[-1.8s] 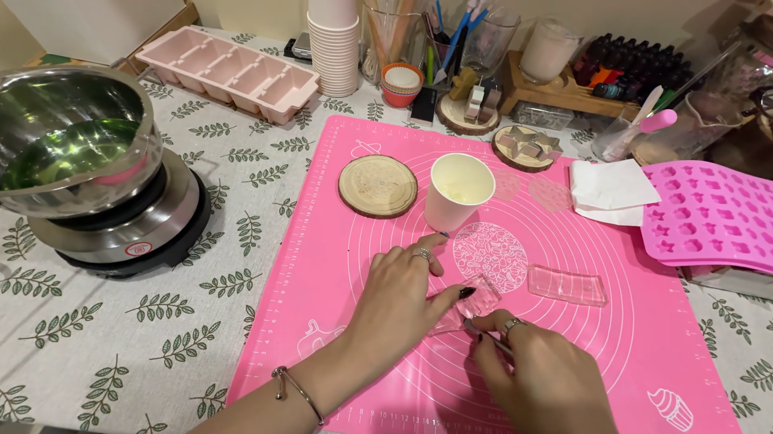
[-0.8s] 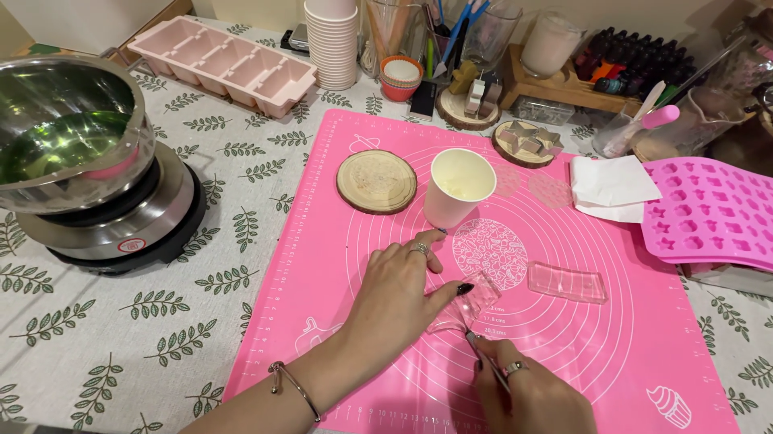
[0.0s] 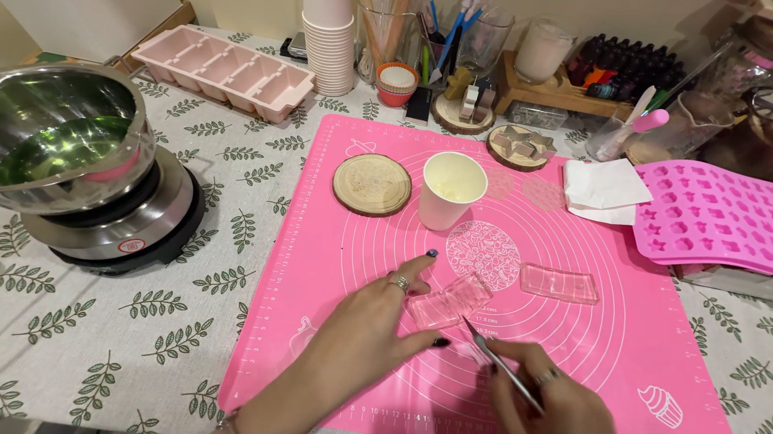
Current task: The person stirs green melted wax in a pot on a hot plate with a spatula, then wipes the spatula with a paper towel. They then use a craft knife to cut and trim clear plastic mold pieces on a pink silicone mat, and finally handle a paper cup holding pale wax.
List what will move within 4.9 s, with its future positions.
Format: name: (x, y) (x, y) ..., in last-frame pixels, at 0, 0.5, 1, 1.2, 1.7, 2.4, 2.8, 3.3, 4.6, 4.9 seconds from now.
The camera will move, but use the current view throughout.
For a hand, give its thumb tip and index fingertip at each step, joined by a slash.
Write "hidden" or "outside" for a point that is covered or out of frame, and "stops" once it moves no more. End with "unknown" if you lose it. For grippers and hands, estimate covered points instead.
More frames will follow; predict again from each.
metal craft knife: (502, 365) (470, 324) (462, 321) (464, 324) (469, 330) (472, 335) (473, 334) (479, 346) (476, 365) (480, 363)
left hand: (436, 343)/(428, 257) (432, 331)/(419, 251) (427, 330)/(419, 251) (429, 330)/(419, 251) (428, 329)/(418, 252) (429, 328)/(419, 252) (437, 378)/(435, 255) (432, 389)/(419, 246) (437, 402)/(427, 244) (435, 363)/(416, 227)
right hand: (495, 370)/(490, 346) (461, 332)/(466, 309) (452, 325)/(455, 305) (451, 324)/(455, 306) (464, 335)/(461, 317) (463, 338)/(463, 319) (460, 336)/(461, 315) (467, 350)/(464, 331) (466, 363)/(465, 343) (464, 354)/(466, 333)

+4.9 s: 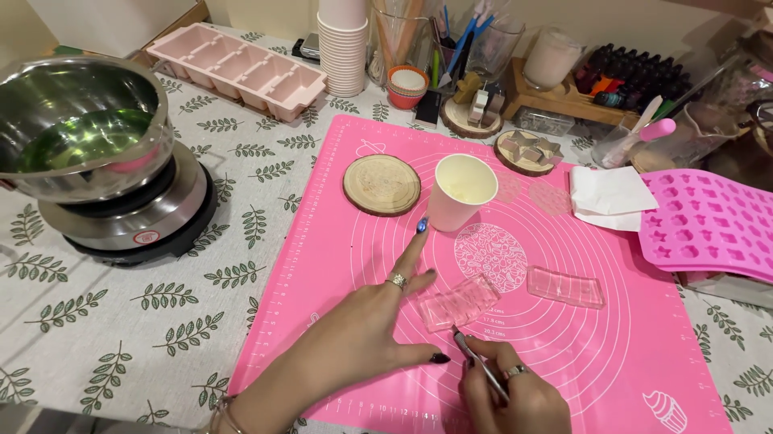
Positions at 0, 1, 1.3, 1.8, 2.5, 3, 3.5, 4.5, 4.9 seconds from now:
metal craft knife: (482, 366) (471, 351) (474, 358) (476, 360) (463, 340) (459, 338) (455, 335) (468, 343) (471, 348)
left hand: (439, 366)/(423, 228) (432, 338)/(417, 240) (431, 335)/(418, 240) (427, 338)/(417, 242) (431, 337)/(418, 240) (428, 336)/(415, 241) stops
right hand: (466, 357)/(468, 336) (459, 347)/(464, 322) (460, 352)/(463, 331) (469, 358)/(470, 337) (454, 343)/(458, 316) (450, 339)/(454, 317) (441, 331)/(447, 317) (459, 348)/(459, 334) (461, 353)/(462, 339)

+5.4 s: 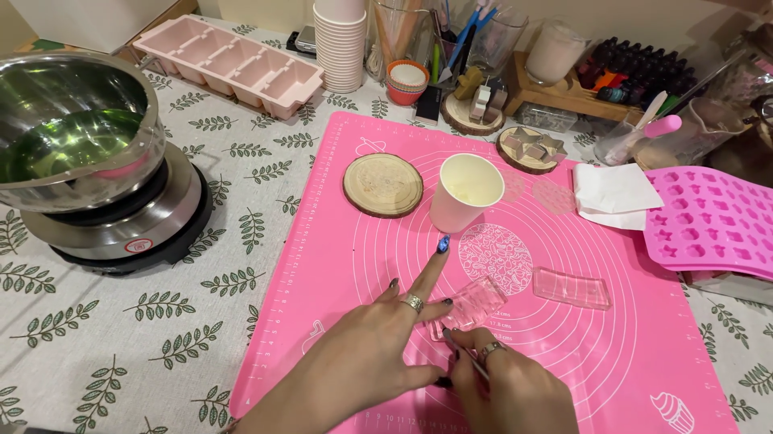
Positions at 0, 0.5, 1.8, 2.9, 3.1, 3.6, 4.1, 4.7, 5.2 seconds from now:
metal craft knife: (469, 359) (481, 367) (463, 383) (610, 326) (615, 329) (602, 330) (591, 335) (609, 314) (621, 342)
clear soft slab piece: (470, 305) (469, 307) (463, 313) (499, 320) (505, 321) (480, 317) (488, 303) (531, 331) (517, 389)
left hand: (435, 379)/(435, 245) (440, 387)/(420, 249) (431, 364)/(406, 234) (505, 326)/(517, 244) (512, 341)/(525, 243) (504, 304)/(511, 222) (496, 289)/(498, 230) (543, 302)/(534, 239) (546, 368)/(541, 318)
right hand: (459, 360)/(458, 340) (471, 370)/(468, 350) (453, 375)/(453, 350) (607, 327)/(610, 313) (612, 331)/(609, 314) (599, 332)/(596, 317) (588, 336)/(590, 319) (613, 325)/(613, 304) (625, 350)/(622, 329)

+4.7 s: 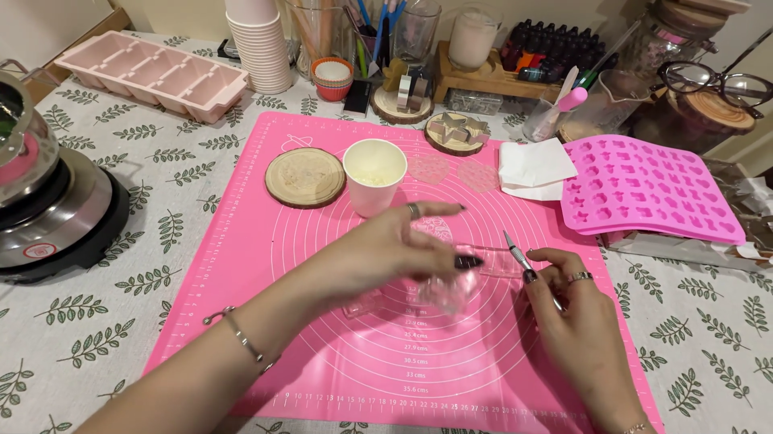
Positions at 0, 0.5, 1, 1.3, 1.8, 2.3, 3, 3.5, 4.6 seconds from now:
metal craft knife: (531, 272) (543, 297) (511, 369) (502, 365) (493, 369) (495, 370) (545, 333) (528, 323) (467, 367)
clear soft slab piece: (444, 293) (442, 351) (447, 342) (450, 338) (441, 343) (440, 344) (420, 339) (431, 337) (429, 337)
left hand: (448, 263)/(451, 207) (466, 328)/(468, 283) (458, 372)/(433, 271) (463, 366)/(435, 274) (451, 359)/(415, 283) (449, 359)/(417, 285) (432, 351)/(393, 279) (441, 374)/(405, 285) (417, 370)/(406, 332)
right hand: (534, 282)/(536, 263) (545, 304)/(545, 285) (519, 370)/(515, 354) (501, 369)/(500, 352) (487, 376)/(480, 355) (483, 371)/(477, 352) (538, 341)/(541, 319) (505, 349)/(516, 322) (465, 376)/(461, 354)

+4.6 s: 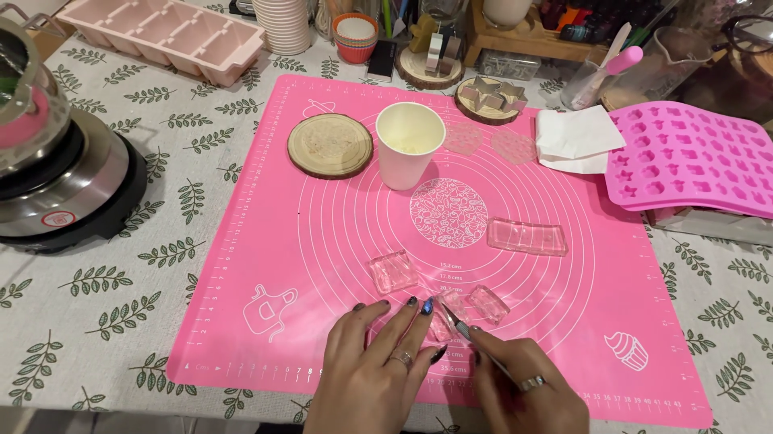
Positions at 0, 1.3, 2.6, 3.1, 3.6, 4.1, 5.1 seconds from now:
metal craft knife: (483, 347) (542, 382) (607, 343) (600, 340) (533, 352) (531, 356) (532, 369)
small clear offcut: (487, 304) (487, 304) (493, 318) (501, 307) stops
left hand: (431, 349)/(421, 310) (437, 357)/(411, 310) (491, 322)/(500, 265) (510, 330)/(497, 244) (488, 325)/(487, 251) (490, 324)/(486, 250) (482, 319)/(471, 282)
right hand: (481, 357)/(477, 334) (547, 409)/(520, 366) (600, 354)/(606, 329) (590, 352)/(595, 325) (526, 357)/(531, 338) (518, 360)/(522, 337) (518, 371)/(521, 350)

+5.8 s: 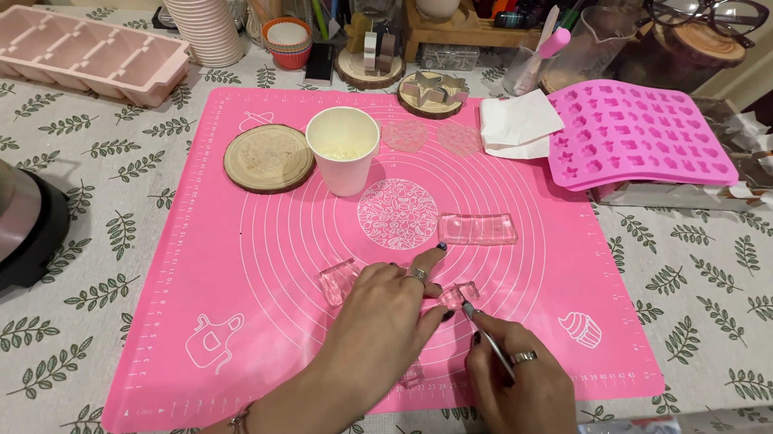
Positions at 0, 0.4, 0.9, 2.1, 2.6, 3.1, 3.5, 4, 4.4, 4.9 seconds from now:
metal craft knife: (488, 339) (490, 341) (524, 367) (513, 313) stops
paper cup of pale wax: (343, 151) (343, 151) (343, 151) (343, 151) (343, 151) (343, 147) (382, 207) (377, 237) stops
clear soft slab piece: hidden hidden hidden (397, 318) (397, 318) (397, 318) (397, 318) (395, 305) (432, 312) (434, 320)
small clear offcut: (459, 295) (461, 294) (457, 299) hidden (362, 119) hidden hidden hidden hidden hidden
left hand: (439, 312)/(432, 249) (441, 307)/(426, 289) (443, 323)/(430, 263) (328, 137)/(288, 59) (282, 134)/(255, 72) (363, 176)/(281, 82) (393, 241)/(343, 107) (372, 222)/(339, 88) (402, 329)/(398, 268) (437, 340)/(425, 269)
right hand: (479, 342)/(479, 311) (478, 339)/(475, 315) (517, 365)/(516, 343) (428, 161)/(439, 138) (374, 116)/(359, 99) (414, 110)/(392, 97) (471, 185)/(472, 201) (401, 319)/(418, 295) (452, 312)/(451, 286) (507, 312)/(533, 295)

